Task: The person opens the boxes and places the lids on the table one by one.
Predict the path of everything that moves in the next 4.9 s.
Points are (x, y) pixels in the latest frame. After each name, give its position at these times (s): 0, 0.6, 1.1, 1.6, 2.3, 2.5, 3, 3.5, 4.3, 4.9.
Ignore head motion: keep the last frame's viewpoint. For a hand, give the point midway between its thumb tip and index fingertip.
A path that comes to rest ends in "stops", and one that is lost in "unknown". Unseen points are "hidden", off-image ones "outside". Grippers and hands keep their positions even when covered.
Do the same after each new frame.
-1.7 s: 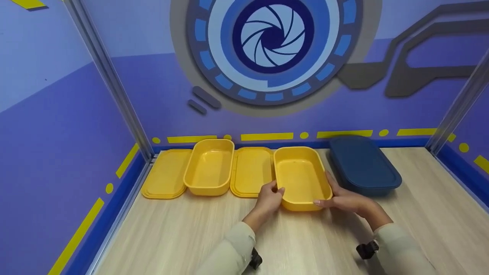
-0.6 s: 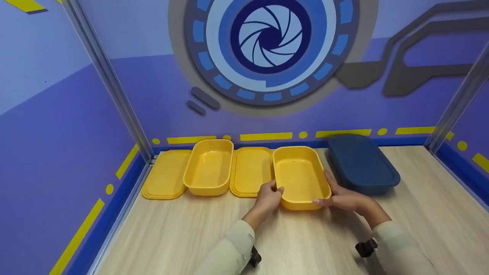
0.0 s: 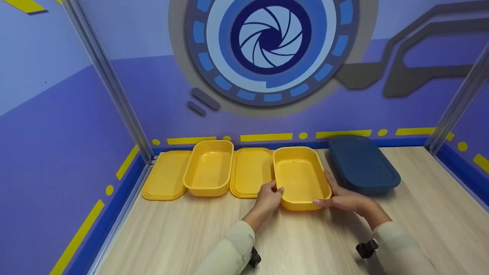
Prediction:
yellow plastic box: (300, 178) (298, 172) (298, 171) (297, 170) (296, 168) (296, 169) (296, 168) (295, 166) stops
left hand: (284, 186) (284, 182) (283, 180) (282, 179) (280, 178) (279, 177) (278, 175) stops
right hand: (322, 187) (319, 181) (318, 179) (318, 179) (317, 177) (317, 177) (316, 175) stops

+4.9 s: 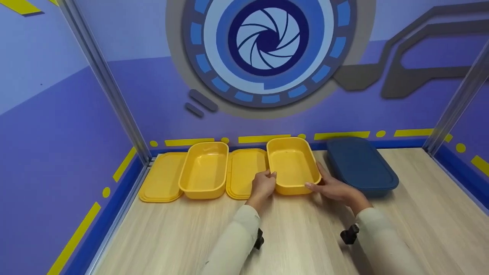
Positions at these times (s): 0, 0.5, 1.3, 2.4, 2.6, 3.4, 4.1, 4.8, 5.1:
left hand: (275, 174) (275, 174) (277, 173) (277, 188) (286, 194) (305, 202) (323, 208) (337, 188) (341, 184)
right hand: (314, 174) (314, 174) (314, 173) (330, 173) (344, 173) (373, 172) (384, 165) stops

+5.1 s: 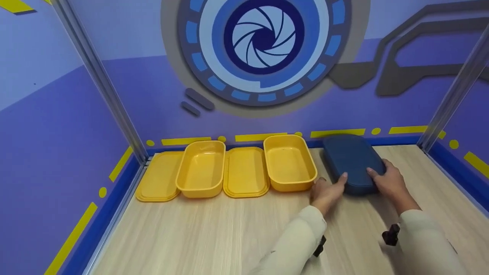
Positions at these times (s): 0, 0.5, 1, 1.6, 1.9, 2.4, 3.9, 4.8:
dark blue lid: (353, 160) (353, 160) (349, 163) (348, 164) (348, 164) (348, 164) (351, 171) (352, 172)
dark blue plastic box: (351, 169) (351, 169) (347, 171) (346, 172) (347, 172) (346, 172) (350, 179) (350, 180)

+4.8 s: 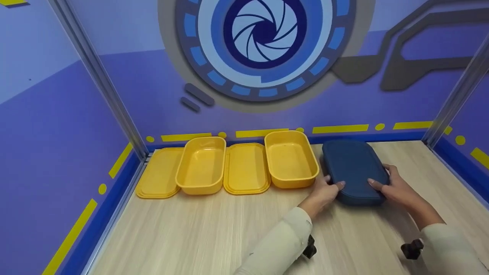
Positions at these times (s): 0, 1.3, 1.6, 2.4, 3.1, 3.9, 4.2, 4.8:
dark blue lid: (355, 169) (352, 171) (352, 174) (355, 183) (358, 190) stops
dark blue plastic box: (353, 177) (350, 180) (350, 182) (353, 192) (356, 198) stops
left hand: (338, 181) (338, 186) (339, 189) (342, 200) (343, 206) stops
right hand: (378, 173) (375, 174) (376, 176) (380, 186) (382, 192) (383, 192) (383, 192) (389, 190)

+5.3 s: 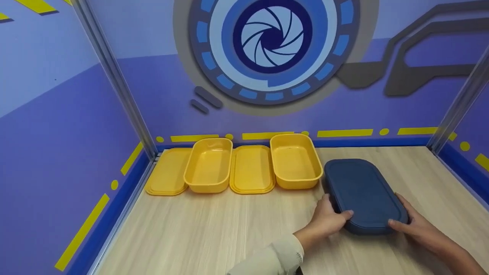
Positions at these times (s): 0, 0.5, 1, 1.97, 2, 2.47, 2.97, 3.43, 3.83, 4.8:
left hand: (342, 205) (351, 205) (355, 208) (367, 224) (367, 223) (370, 219) (369, 219) (371, 219) stops

